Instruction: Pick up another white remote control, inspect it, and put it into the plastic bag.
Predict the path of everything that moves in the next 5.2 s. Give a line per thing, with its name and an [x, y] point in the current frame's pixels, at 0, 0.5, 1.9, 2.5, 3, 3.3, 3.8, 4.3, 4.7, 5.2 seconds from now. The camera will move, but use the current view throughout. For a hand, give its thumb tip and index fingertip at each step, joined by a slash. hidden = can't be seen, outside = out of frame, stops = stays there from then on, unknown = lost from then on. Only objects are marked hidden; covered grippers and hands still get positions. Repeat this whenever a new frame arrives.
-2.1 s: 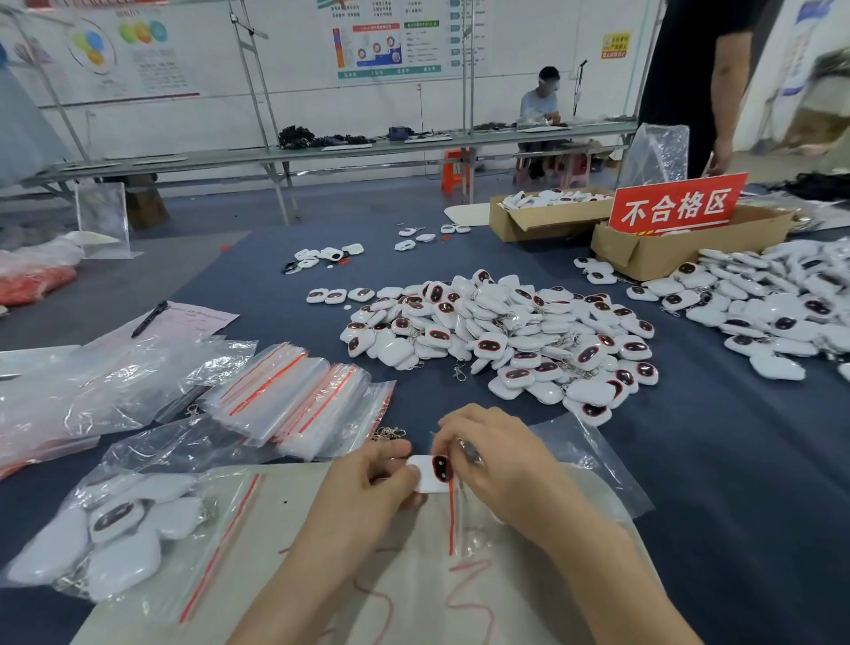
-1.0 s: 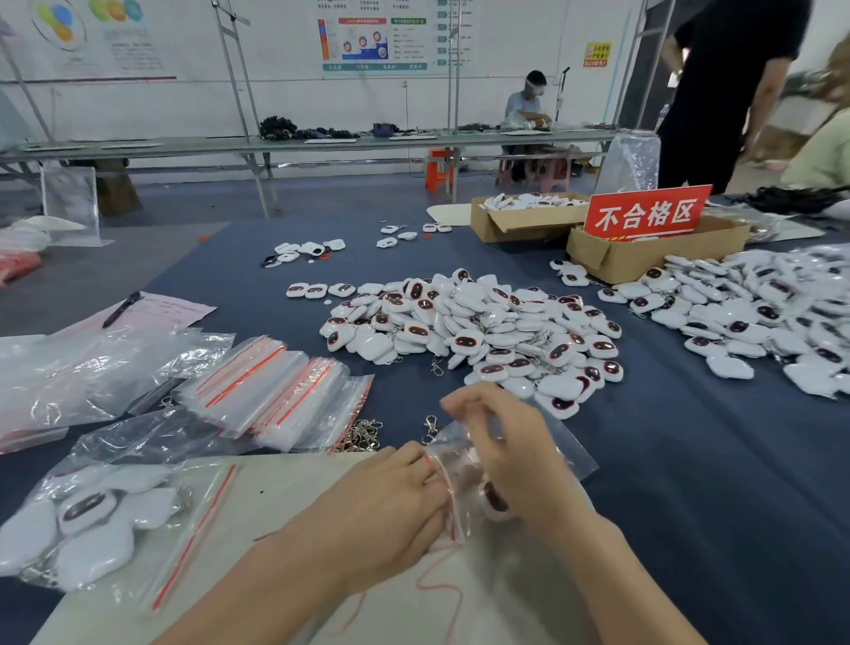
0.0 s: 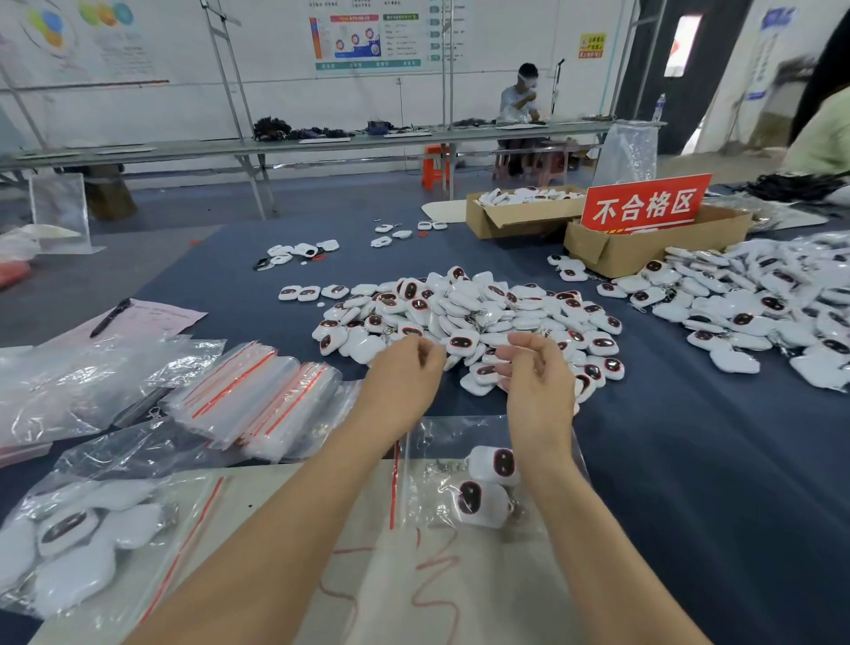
white keychain remote: hidden [447, 328] [403, 404] [401, 405] [410, 402] [411, 402] [405, 399] [402, 400] [399, 387] [403, 389]
left hand: [440, 345]/[437, 369] [445, 325]/[442, 320] [391, 395]/[411, 376] [389, 399]/[409, 377] [395, 397]/[408, 376] [395, 398]/[409, 378] [409, 413]/[412, 374] [407, 411]/[414, 380] [390, 395]/[392, 367] [396, 404]/[408, 385]
right hand: [524, 357]/[509, 337] [522, 364]/[512, 337] [417, 382]/[396, 377] [410, 391]/[398, 373] [422, 394]/[412, 381] [423, 393]/[412, 383] [416, 387]/[408, 374] [413, 391]/[405, 380] [417, 389]/[410, 378] [423, 392]/[412, 366]

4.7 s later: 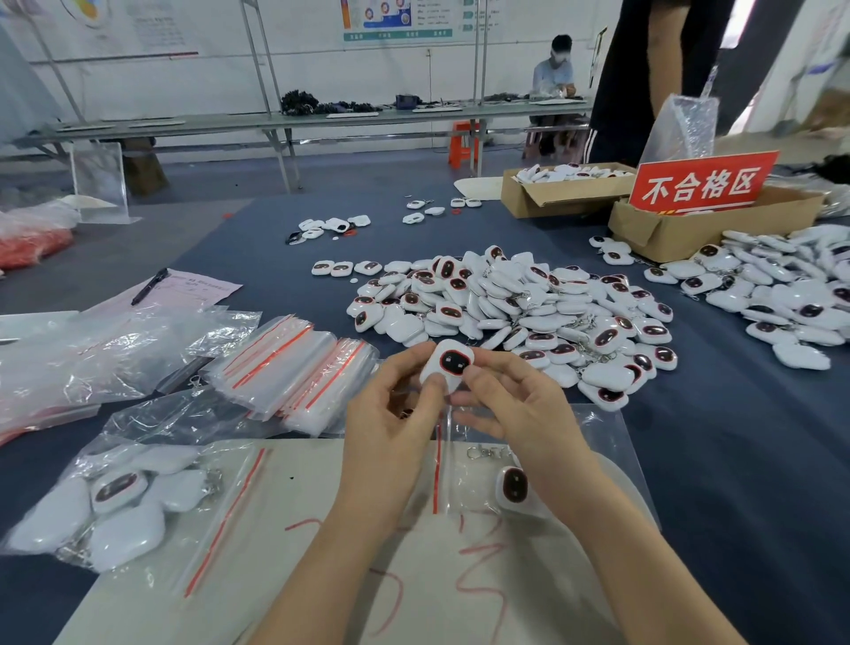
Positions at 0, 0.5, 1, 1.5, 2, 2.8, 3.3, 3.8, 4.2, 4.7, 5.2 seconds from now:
clear zip bag with red seal: [534, 467] [534, 467] [534, 467] [534, 467] [534, 467] [544, 459] [539, 461] [536, 461] [529, 465] [507, 472] [519, 475]
white keychain remote: [448, 366] [451, 368] [449, 375] [500, 384] [428, 370] [428, 439] hidden hidden hidden [500, 430] [500, 430]
left hand: [438, 374]/[444, 344] [444, 384]/[458, 364] [425, 375]/[422, 341] [480, 395]/[479, 370] [405, 375]/[405, 356] [415, 427]/[412, 401] [410, 443]/[438, 446] [439, 462]/[457, 430] [441, 472]/[464, 459] [439, 490]/[438, 514] [455, 521]/[481, 521]
right hand: [465, 369]/[459, 357] [474, 372]/[459, 345] [463, 399]/[454, 353] [494, 391]/[519, 361] [507, 377]/[488, 342] [460, 419]/[443, 435] [459, 425]/[443, 440] [454, 423]/[439, 444] [451, 429]/[433, 448] [554, 377]/[526, 370] [530, 389]/[503, 390]

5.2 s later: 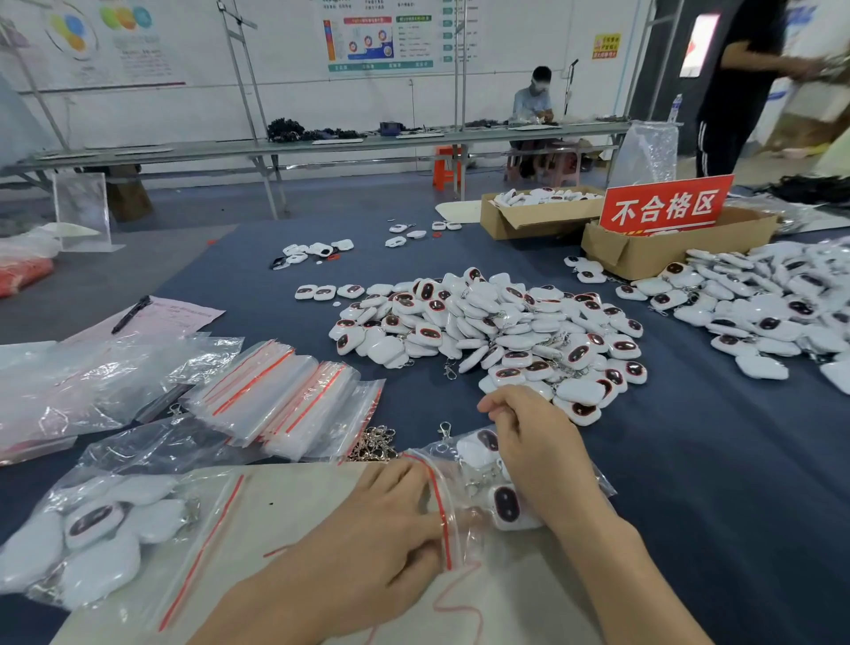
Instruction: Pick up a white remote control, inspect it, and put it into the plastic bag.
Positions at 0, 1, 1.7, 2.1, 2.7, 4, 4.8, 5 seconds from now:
white keychain remote: hidden [471, 349] [434, 407] [431, 408] [428, 408] [436, 404] [412, 407] [413, 406]
left hand: [433, 541]/[456, 540] [468, 356]/[461, 345] [410, 397]/[426, 383] [422, 405]/[434, 392] [415, 408]/[425, 392] [382, 391]/[437, 396] [413, 414]/[410, 394] [415, 414]/[412, 393]
right hand: [505, 407]/[479, 409] [533, 390]/[508, 372] [438, 396]/[430, 386] [448, 398]/[423, 382] [448, 405]/[419, 383] [450, 406]/[439, 379] [433, 401]/[422, 373] [433, 404]/[429, 371]

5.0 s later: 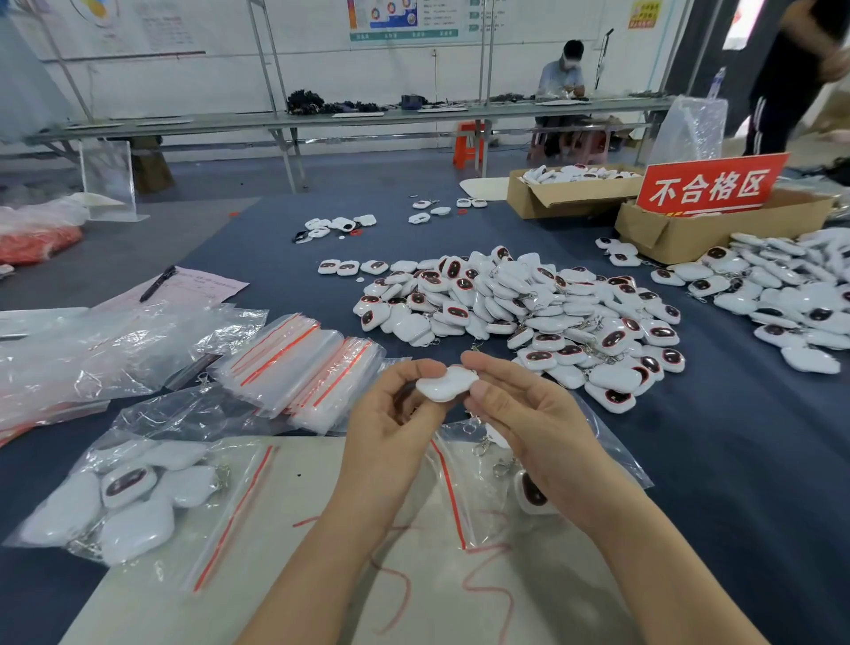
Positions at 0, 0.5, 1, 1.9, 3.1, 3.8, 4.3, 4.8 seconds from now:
clear zip bag with red seal: [526, 475] [526, 475] [526, 475] [536, 467] [547, 466] [533, 464] [533, 463] [523, 466]
white keychain remote: [446, 384] [453, 374] [460, 383] [409, 470] [453, 483] hidden hidden [554, 445]
left hand: [447, 393]/[445, 371] [438, 384]/[454, 363] [456, 385]/[481, 392] [389, 456]/[402, 485] [435, 458]/[480, 451] [455, 479]/[463, 485] [463, 484]/[456, 486] [492, 474]/[510, 444]
right hand: [469, 383]/[463, 350] [473, 381]/[466, 352] [468, 390]/[469, 349] [489, 464]/[443, 472] [482, 438]/[468, 458] [476, 427]/[461, 451] [480, 437]/[459, 461] [618, 389]/[607, 356]

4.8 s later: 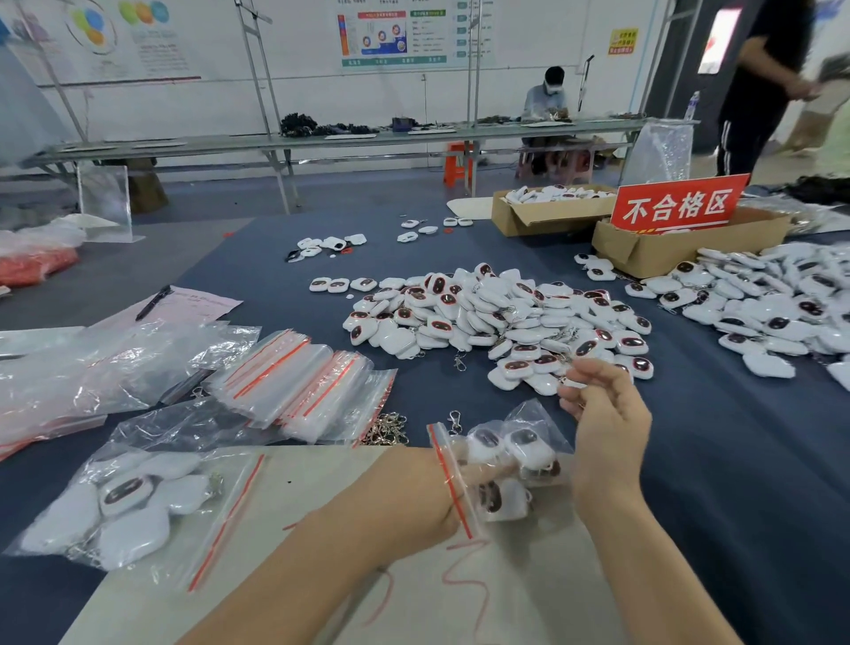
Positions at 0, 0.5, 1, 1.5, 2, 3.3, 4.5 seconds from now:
clear zip bag with red seal: [499, 468] [482, 470] [483, 484] stops
white keychain remote: hidden hidden hidden [428, 322] [423, 373] [438, 400] [443, 403]
left hand: [471, 476]/[488, 448] [384, 471]/[427, 480] [441, 350]/[437, 338] [428, 321]/[422, 327] [411, 360]/[413, 340] [427, 398]/[442, 382] [442, 403]/[445, 384]
right hand: [587, 394]/[575, 364] [563, 394]/[540, 370] [554, 391]/[532, 367] [557, 387]/[537, 364] [484, 375]/[468, 355] [449, 393]/[442, 386] [454, 398]/[445, 390]

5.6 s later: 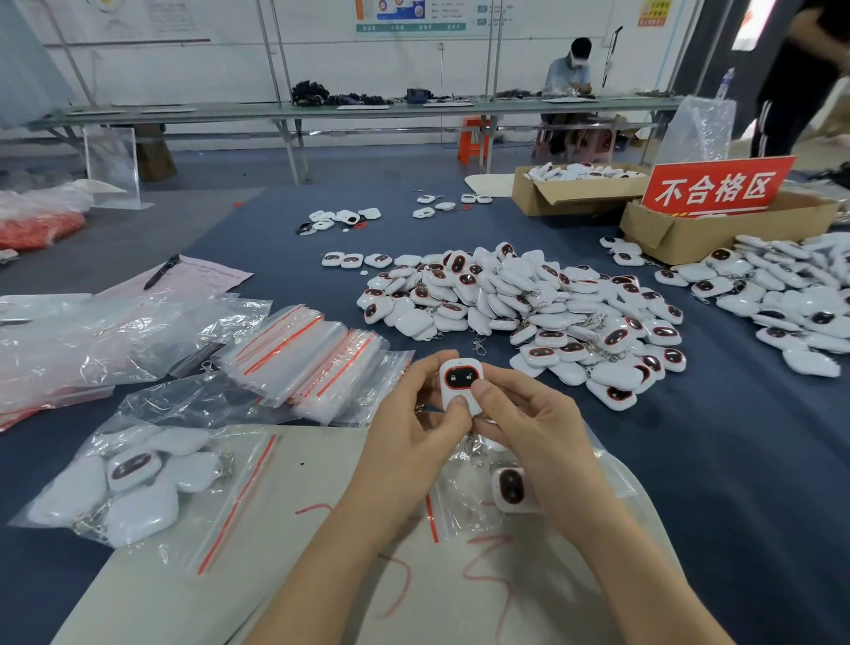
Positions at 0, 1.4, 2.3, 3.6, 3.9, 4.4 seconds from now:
clear zip bag with red seal: [509, 480] [509, 480] [509, 480] [509, 480] [511, 467] [529, 461]
white keychain remote: [462, 386] [467, 378] [473, 367] [377, 392] [352, 462] [393, 427]
left hand: [466, 395]/[465, 356] [445, 393]/[459, 370] [446, 363]/[473, 378] [375, 411]/[362, 381] [351, 484]/[339, 445] [387, 449]/[377, 414]
right hand: [473, 383]/[463, 364] [470, 386]/[465, 352] [513, 357]/[476, 377] [472, 401]/[444, 370] [443, 474]/[427, 492] [486, 434]/[469, 452]

